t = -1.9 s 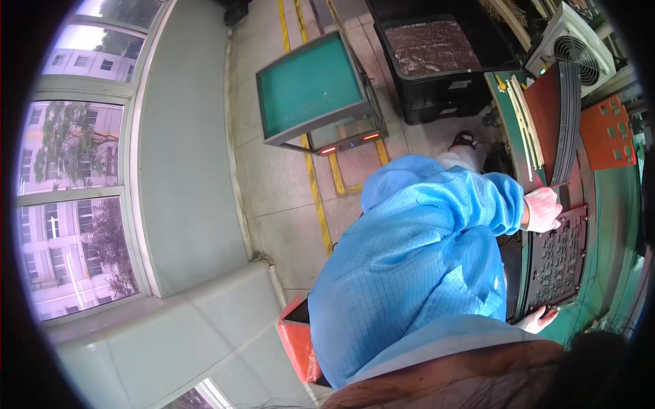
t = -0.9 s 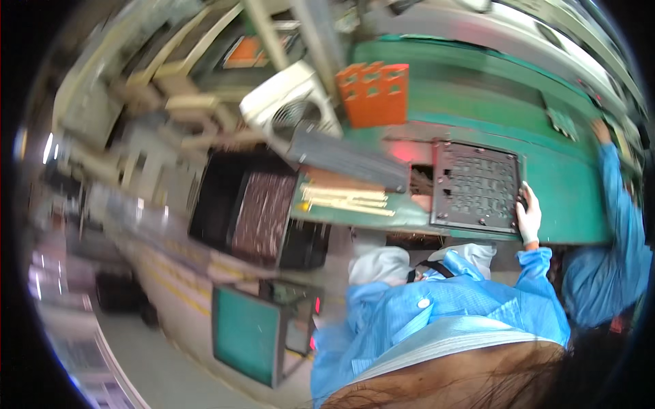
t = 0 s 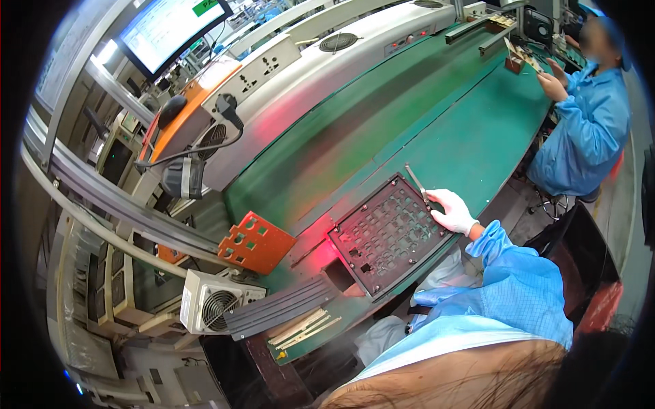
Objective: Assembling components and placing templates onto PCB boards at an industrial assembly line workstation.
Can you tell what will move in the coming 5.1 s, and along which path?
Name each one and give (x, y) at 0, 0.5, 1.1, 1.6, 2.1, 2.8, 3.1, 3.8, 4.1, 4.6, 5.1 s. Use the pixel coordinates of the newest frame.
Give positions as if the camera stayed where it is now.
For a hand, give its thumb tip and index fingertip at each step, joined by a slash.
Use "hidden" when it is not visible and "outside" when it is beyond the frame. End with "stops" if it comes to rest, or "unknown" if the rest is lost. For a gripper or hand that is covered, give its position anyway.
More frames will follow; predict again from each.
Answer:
left hand: (337, 275)/(343, 272) (374, 383)/(376, 380) (387, 390)/(389, 380) (389, 391)/(391, 381) (392, 389)/(393, 380) (393, 389)/(392, 380) (393, 388)/(392, 380) (392, 391)/(391, 382) (393, 386)/(393, 378) (391, 392)/(391, 383) (390, 395)/(390, 384)
right hand: (433, 214)/(428, 193) (439, 196)/(430, 179) (434, 184)/(430, 168) stops

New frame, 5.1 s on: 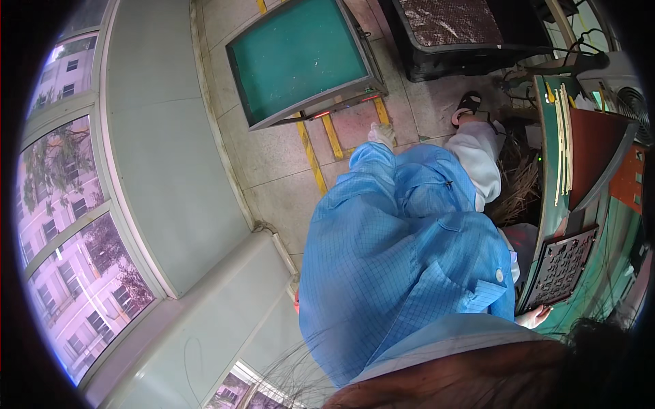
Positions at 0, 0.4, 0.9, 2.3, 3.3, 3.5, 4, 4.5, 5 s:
black PCB carrier tray: hidden hidden hidden hidden (645, 191) (645, 191) (639, 171) (618, 265) (575, 286)
orange perforated template: hidden hidden hidden hidden (646, 191) (646, 191) (640, 171) (620, 266) (577, 285)
cream and green circuit board: hidden hidden hidden hidden hidden hidden hidden (610, 250) (558, 277)
left hand: (369, 122)/(381, 123) (362, 119)/(373, 115) (384, 126)/(379, 121) (409, 104)/(420, 103) (558, 232)/(565, 226) (557, 235)/(567, 230) (558, 239)/(566, 234) (568, 230)/(578, 218) (573, 234)/(563, 223)
right hand: (544, 305)/(551, 307) (545, 302)/(552, 304) (543, 306)/(550, 309) (542, 305)/(548, 307) (537, 303)/(546, 303) (586, 277)/(594, 278) (621, 195)/(619, 195) (596, 284)/(591, 285) (540, 307)/(541, 309)

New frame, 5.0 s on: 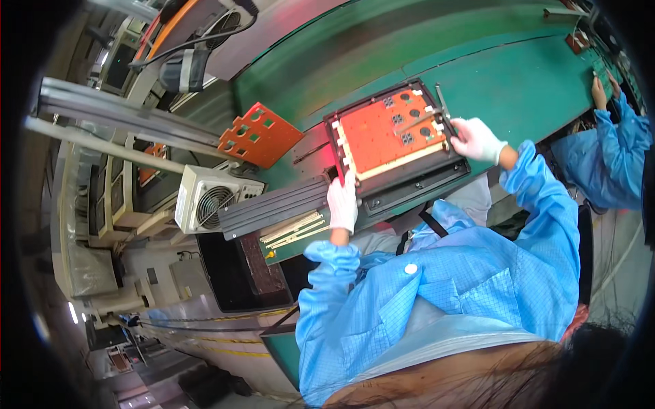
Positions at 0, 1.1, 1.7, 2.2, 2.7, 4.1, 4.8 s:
black PCB carrier tray: (390, 137) (397, 150) stops
orange perforated template: (389, 132) (396, 146) (396, 146) (396, 146) (394, 147) (229, 174) (236, 145)
cream and green circuit board: (399, 161) (408, 180) (408, 180) (408, 180) (408, 180) (374, 144) (302, 114)
left hand: (352, 172)/(354, 183) (346, 122)/(340, 118) (346, 136)/(330, 122) (368, 188)/(338, 164) (360, 182)/(362, 164) (336, 143)/(334, 143) (247, 123)/(247, 112)
right hand: (454, 140)/(457, 131) (431, 81)/(432, 78) (412, 99)/(427, 91) (440, 136)/(441, 93) (446, 146)/(440, 113) (271, 114)/(250, 103) (356, 82)/(343, 66)

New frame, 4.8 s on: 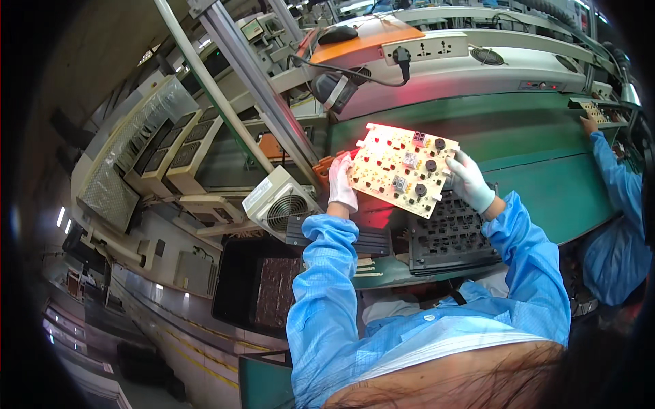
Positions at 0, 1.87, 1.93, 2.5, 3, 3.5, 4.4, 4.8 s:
cream and green circuit board: (402, 169) (358, 208) (357, 206) (362, 240) (365, 231) (363, 256) (510, 147) (508, 132)
left hand: (348, 160)/(350, 152) (324, 212)/(312, 217) (323, 212)/(311, 216) (309, 235)/(310, 228) (315, 209)/(319, 225) (320, 268)/(315, 259) (409, 250)/(396, 236) (406, 249)/(397, 237)
right hand: (449, 158)/(440, 145) (394, 215)/(388, 206) (395, 214)/(391, 204) (397, 238)/(401, 240) (401, 243)/(400, 248) (404, 244)/(393, 242) (514, 160)/(513, 157) (513, 149)/(509, 142)

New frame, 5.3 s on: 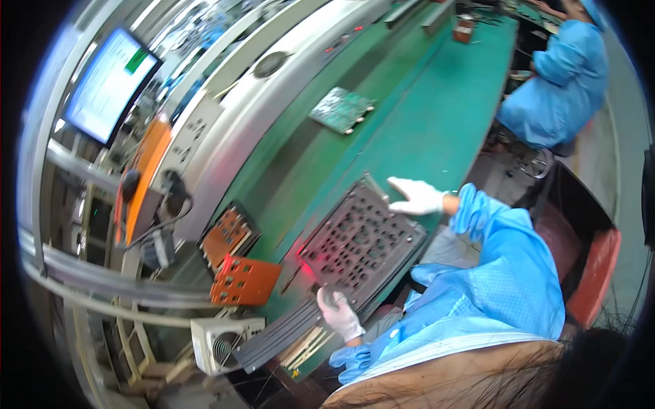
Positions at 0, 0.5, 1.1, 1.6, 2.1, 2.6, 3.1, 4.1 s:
black PCB carrier tray: (228, 238) (228, 238) (228, 238) (228, 238) (228, 238) (239, 228) (270, 200) (353, 249)
orange perforated template: (227, 237) (227, 237) (227, 237) (227, 237) (227, 237) (237, 227) (265, 199) (349, 247)
cream and green circuit board: hidden hidden hidden hidden hidden hidden (280, 205) (378, 265)
left hand: (338, 293)/(321, 289) (336, 291)/(320, 283) (338, 289)/(322, 284) (338, 294)/(321, 286) (347, 288)/(330, 282) (349, 287)/(329, 282) (340, 291)/(325, 287) (345, 297)/(341, 308)
right hand: (392, 209)/(392, 180) (395, 220)/(392, 204) (397, 217)/(392, 207) (393, 220)/(389, 210) (332, 210)/(325, 192) (266, 208)/(270, 202) (294, 166)/(300, 161) (404, 218)/(405, 209)

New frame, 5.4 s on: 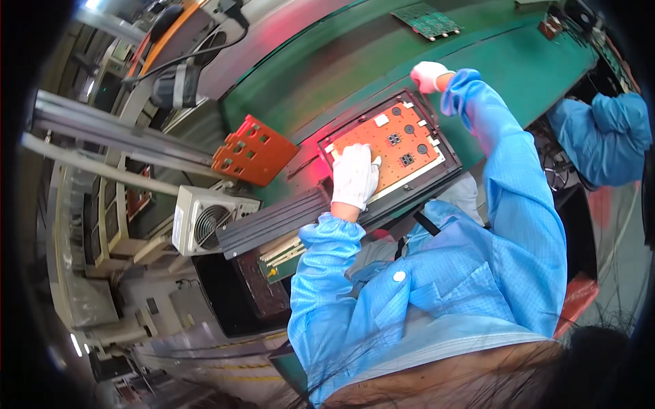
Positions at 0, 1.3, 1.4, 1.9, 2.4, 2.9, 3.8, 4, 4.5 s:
orange perforated template: (388, 148) (388, 148) (388, 148) (387, 150) (386, 150) (267, 157) (218, 190) stops
cream and green circuit board: (407, 178) (407, 178) (407, 178) (407, 178) (407, 178) (407, 178) (360, 147) (324, 136) (303, 134)
left hand: (377, 162)/(369, 151) (373, 200)/(341, 175) (361, 202)/(334, 178) (351, 191)/(352, 176) (356, 192)/(352, 175) (337, 186)/(319, 171) (317, 154)/(314, 151) (268, 149)/(266, 146) (249, 143)/(251, 140)
right hand: (425, 87)/(421, 85) (435, 158)/(420, 123) (420, 140)/(414, 113) (412, 133)/(407, 110) (424, 122)/(418, 99) (299, 107)/(275, 92) (297, 111)/(272, 97) (359, 79)/(368, 43) (349, 112)/(331, 97)

